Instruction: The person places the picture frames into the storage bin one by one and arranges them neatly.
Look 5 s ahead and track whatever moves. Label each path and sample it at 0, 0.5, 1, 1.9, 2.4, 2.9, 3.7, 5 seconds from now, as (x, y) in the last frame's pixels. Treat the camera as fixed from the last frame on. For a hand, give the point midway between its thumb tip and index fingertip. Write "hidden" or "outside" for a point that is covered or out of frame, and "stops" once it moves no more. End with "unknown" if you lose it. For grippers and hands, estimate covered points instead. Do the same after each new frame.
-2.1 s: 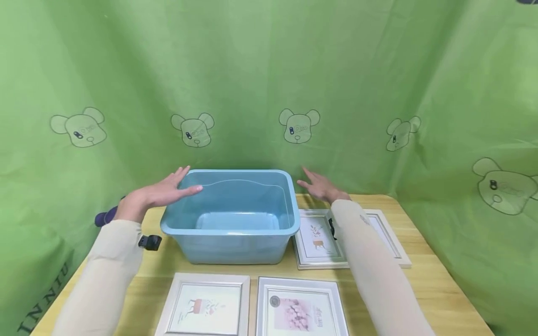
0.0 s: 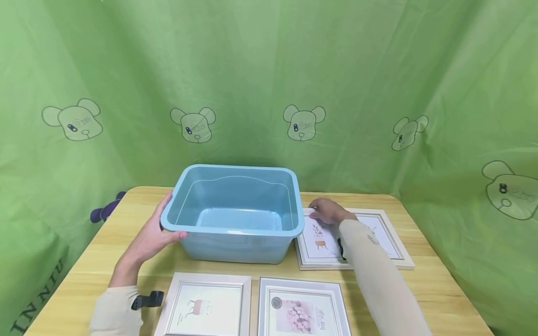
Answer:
right hand: (322, 211) (323, 209) (325, 205) (327, 199) (328, 196) (329, 195) (331, 195) (338, 206)

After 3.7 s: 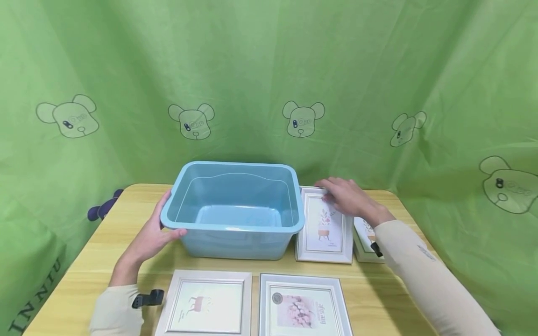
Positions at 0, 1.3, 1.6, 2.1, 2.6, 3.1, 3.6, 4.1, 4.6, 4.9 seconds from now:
white picture frame with deer print: (324, 225) (328, 230) (329, 232) (330, 234) (331, 236) (335, 236) (340, 237) (344, 238) (347, 225) (349, 215)
right hand: (331, 191) (338, 202) (342, 207) (345, 210) (345, 214) (348, 214) (351, 212) (355, 208) (365, 197) (371, 186)

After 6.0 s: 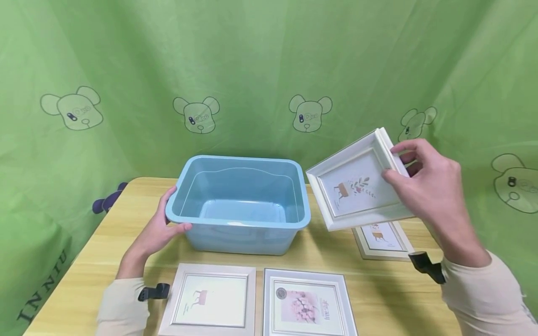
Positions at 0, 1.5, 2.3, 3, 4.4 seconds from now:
white picture frame with deer print: (358, 182) (342, 156) (328, 163) (317, 168) (299, 185)
right hand: (401, 162) (389, 139) (372, 144) (358, 144) (326, 157)

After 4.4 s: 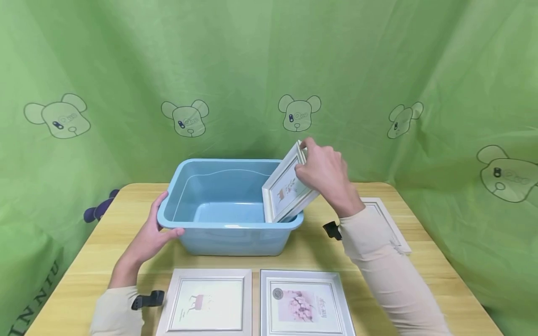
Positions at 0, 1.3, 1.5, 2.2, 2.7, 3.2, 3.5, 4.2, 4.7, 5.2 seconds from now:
white picture frame with deer print: (291, 185) (284, 195) stops
right hand: (315, 156) (303, 174) (302, 174) (296, 171) (311, 161) (327, 167) (331, 172) (347, 182) (349, 188) (349, 196)

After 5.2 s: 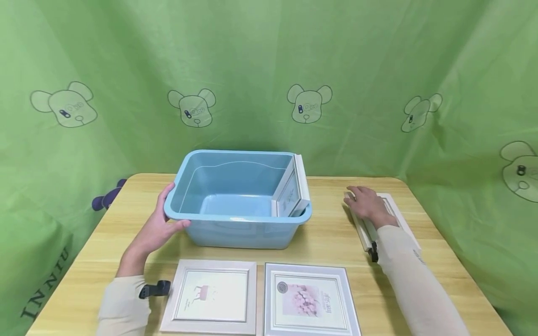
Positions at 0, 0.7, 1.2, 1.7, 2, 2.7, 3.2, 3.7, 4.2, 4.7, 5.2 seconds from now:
cream picture frame with deer print: (382, 221) (380, 220) (378, 219) (377, 220) (377, 221) (379, 219) (382, 216) (388, 214) (391, 210) stops
right hand: (358, 191) (367, 195) (367, 193) (367, 192) (369, 194) (373, 193) (378, 188) (388, 185) (395, 182) stops

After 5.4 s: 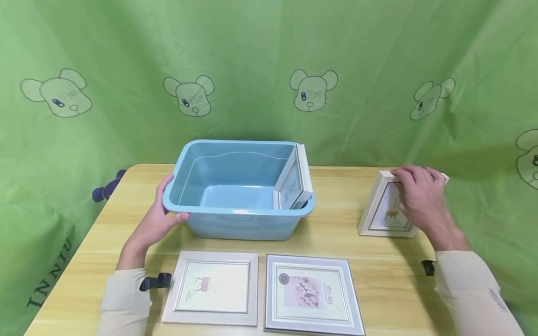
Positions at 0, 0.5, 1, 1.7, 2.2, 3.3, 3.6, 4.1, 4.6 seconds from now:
cream picture frame with deer print: (398, 203) (401, 207) (402, 210) (398, 207) (393, 203) (387, 192) (388, 183) (382, 165) (374, 142)
right hand: (407, 178) (410, 186) (417, 193) (424, 192) (424, 185) (422, 166) (422, 154) (418, 133) (421, 108)

